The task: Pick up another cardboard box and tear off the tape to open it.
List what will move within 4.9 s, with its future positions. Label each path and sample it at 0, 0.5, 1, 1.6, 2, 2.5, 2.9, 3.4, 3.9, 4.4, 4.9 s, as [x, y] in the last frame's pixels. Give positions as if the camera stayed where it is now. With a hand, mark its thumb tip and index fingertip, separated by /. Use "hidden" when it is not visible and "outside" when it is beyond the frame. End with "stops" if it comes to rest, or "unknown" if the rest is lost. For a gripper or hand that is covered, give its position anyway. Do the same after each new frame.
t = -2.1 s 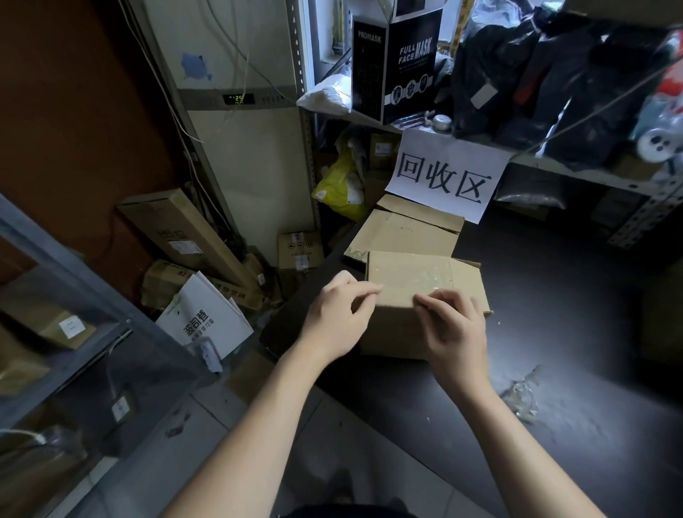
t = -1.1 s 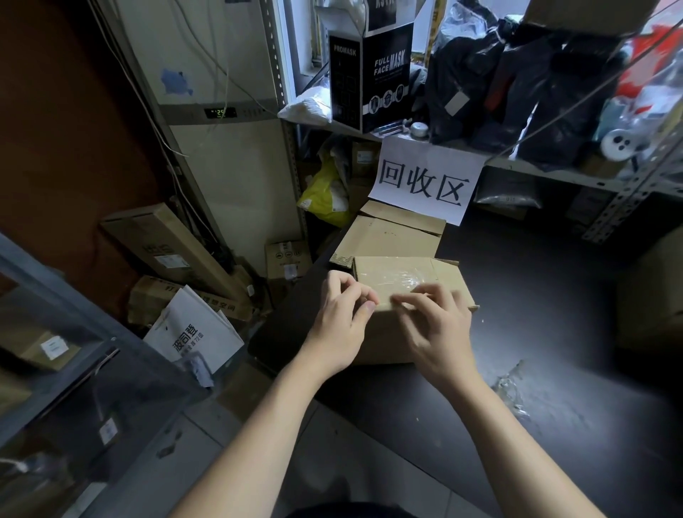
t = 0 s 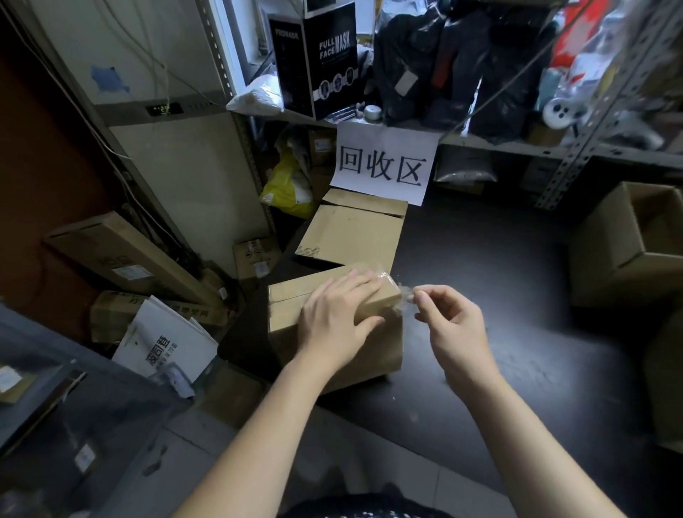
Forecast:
small brown cardboard box: [336, 324] [336, 327] [337, 330] [341, 325] [342, 323] [344, 326] [344, 324] [325, 325] [320, 320] [327, 317] [330, 318]
clear tape strip with paper fibers: [403, 296] [394, 291] [398, 290] [394, 278] [404, 270] [413, 283] [405, 288] [393, 296] [386, 296] [392, 293] [395, 292]
left hand: [379, 314]/[380, 271] [379, 321]/[378, 278] [378, 331]/[378, 288] [380, 329]/[378, 288] [380, 343]/[385, 300] [386, 343]/[389, 300] [394, 331]/[389, 294] [371, 297]/[357, 280] [370, 291]/[347, 262] [375, 292]/[356, 265] [382, 301]/[366, 271]
right hand: [420, 294]/[412, 296] [405, 302]/[416, 302] [409, 296]/[417, 300] [409, 283]/[414, 291] [417, 256]/[423, 258] [426, 280]/[437, 286] [409, 294]/[409, 307] [391, 291]/[389, 310] [381, 303]/[382, 294] [396, 284]/[398, 291] [406, 291]/[395, 296]

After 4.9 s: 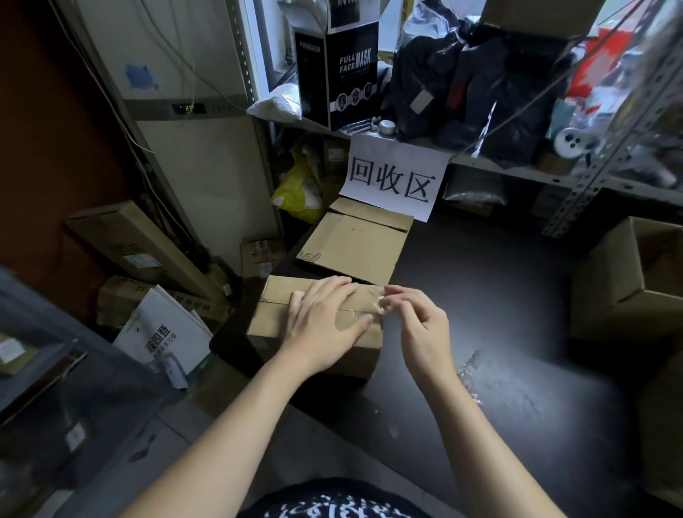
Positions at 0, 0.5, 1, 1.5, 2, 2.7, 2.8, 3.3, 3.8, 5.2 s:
small brown cardboard box: [317, 324] [316, 326] [338, 297] [353, 304] [346, 315] [351, 318] [351, 319] [350, 319] [347, 320] [354, 313]
clear tape strip with paper fibers: [379, 304] [376, 309] [377, 266] [372, 301] [360, 311] [396, 298] [396, 296] [366, 320] [353, 318] [373, 306]
left hand: [369, 312]/[357, 281] [368, 315]/[356, 285] [361, 319]/[347, 262] [375, 346]/[351, 314] [375, 340]/[376, 282] [394, 349]/[385, 290] [391, 351]/[382, 292] [379, 351]/[373, 286] [373, 347]/[371, 290] [387, 353]/[376, 281]
right hand: [394, 305]/[381, 309] [379, 303]/[379, 300] [389, 269]/[386, 276] [385, 285]/[380, 294] [369, 297]/[371, 306] [414, 283]/[403, 290] [411, 283]/[402, 289] [390, 311]/[370, 315] [362, 327]/[359, 313] [389, 301]/[380, 304]

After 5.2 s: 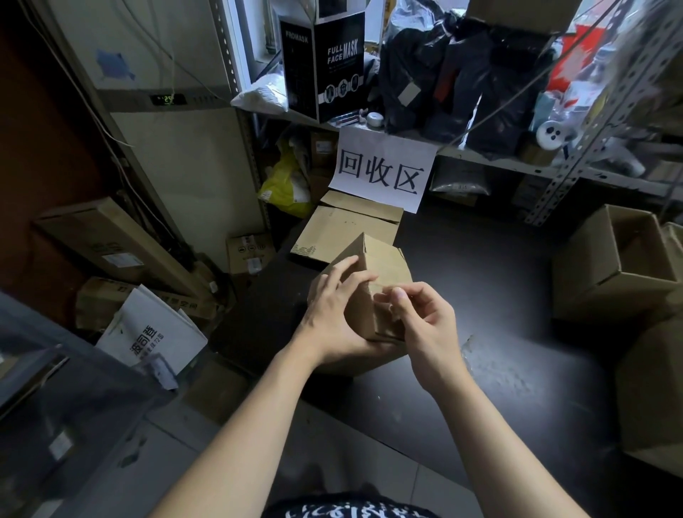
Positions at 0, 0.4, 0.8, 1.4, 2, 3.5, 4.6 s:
small brown cardboard box: [361, 304] [362, 306] [367, 306] [364, 306] [363, 301] [373, 298] [372, 296]
clear tape strip with paper fibers: [384, 296] [424, 265] [442, 373] [409, 405] stops
left hand: [395, 340]/[380, 272] [365, 334]/[345, 270] [372, 319]/[350, 266] [372, 339]/[356, 278] [341, 292]/[318, 263] [339, 309]/[343, 303] [338, 299]/[344, 306]
right hand: [396, 291]/[387, 294] [444, 267]/[435, 271] [426, 363]/[422, 361] [414, 363]/[413, 388] [392, 336]/[417, 318] [397, 322]/[400, 312] [392, 323]/[401, 311]

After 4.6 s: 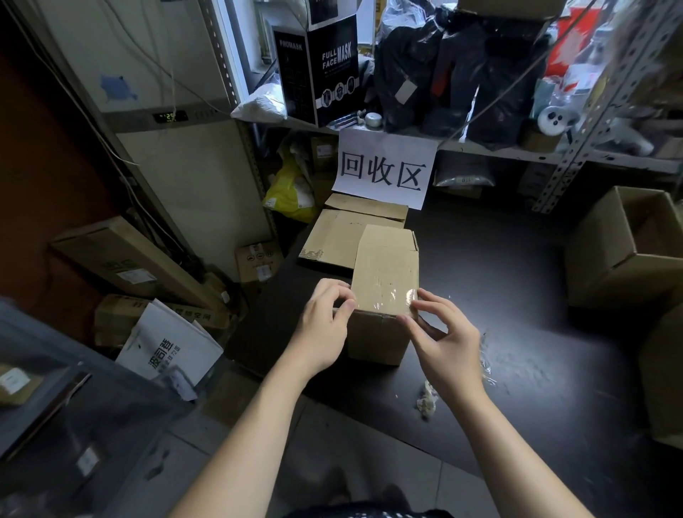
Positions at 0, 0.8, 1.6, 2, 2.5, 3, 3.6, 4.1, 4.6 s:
small brown cardboard box: [383, 295] [361, 287] [363, 309] [375, 316] stops
clear tape strip: [393, 298] hidden [418, 334] [428, 343] [428, 343] [425, 339] [426, 340] [426, 341] [426, 335]
left hand: [349, 299]/[356, 306] [364, 320]/[365, 286] [404, 340]/[409, 313] [415, 350]/[420, 323] [417, 356]/[421, 329] [412, 358]/[414, 323] [411, 359]/[414, 324] [410, 358]/[414, 323] [408, 351]/[412, 318]
right hand: [405, 320]/[412, 308] [382, 315]/[384, 308] [424, 343]/[419, 344] [442, 357]/[438, 363] [448, 343]/[441, 342] [435, 346]/[435, 339] [436, 352]/[433, 365] [435, 347]/[431, 361] [438, 337]/[431, 348]

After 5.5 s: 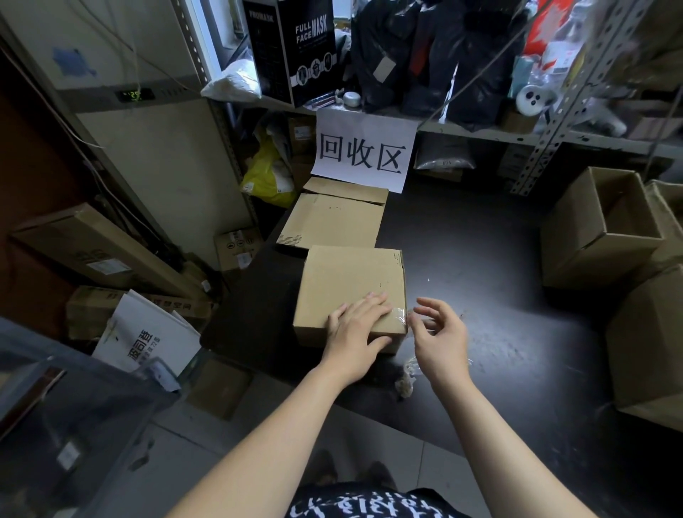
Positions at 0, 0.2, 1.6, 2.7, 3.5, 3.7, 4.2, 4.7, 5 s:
small brown cardboard box: [350, 297] [350, 297] [332, 274] [333, 279] [334, 276] [333, 276] [333, 275] [335, 277] [339, 277]
clear tape strip: [400, 316] [402, 318] [353, 269] [374, 271] [358, 285] [353, 287] [355, 291] [358, 290] [368, 289]
left hand: [387, 336]/[391, 302] [387, 336]/[391, 302] [340, 297]/[341, 270] [341, 304]/[332, 284] [343, 293]/[335, 283] [343, 295]/[334, 284] stops
right hand: [413, 315]/[415, 304] [416, 318]/[417, 311] [352, 294]/[352, 295] [369, 276]/[379, 257] [348, 285]/[361, 292] [353, 288]/[355, 296] [355, 291]/[360, 287] [359, 293]/[359, 301] [373, 291]/[371, 299]

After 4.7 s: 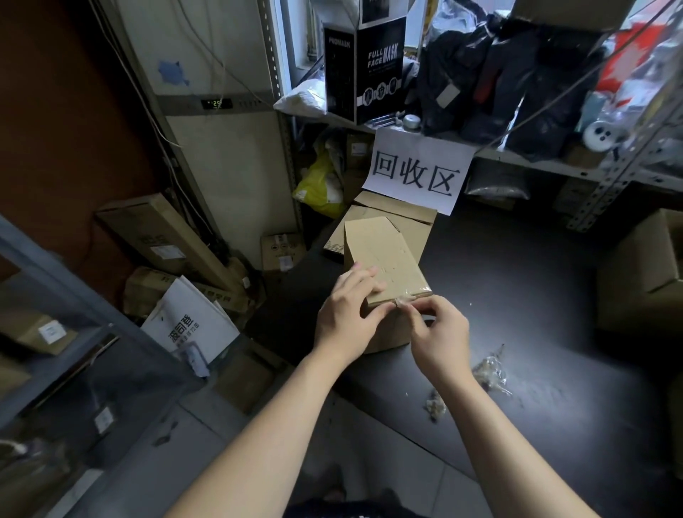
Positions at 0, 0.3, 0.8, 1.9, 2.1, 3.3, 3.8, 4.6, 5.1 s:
small brown cardboard box: [383, 284] [387, 285] [388, 285] [393, 279] [391, 279] [398, 282] stops
clear tape strip: [407, 299] [416, 299] [407, 299] [456, 283] [454, 274] [457, 387] [450, 388] stops
right hand: [405, 303]/[405, 310] [420, 303]/[417, 310] [411, 301]/[412, 303] [464, 288]/[457, 291] [463, 278]/[458, 284] [465, 377]/[458, 381] [450, 321]/[449, 312] [418, 291]/[405, 277] [412, 277]/[406, 274]

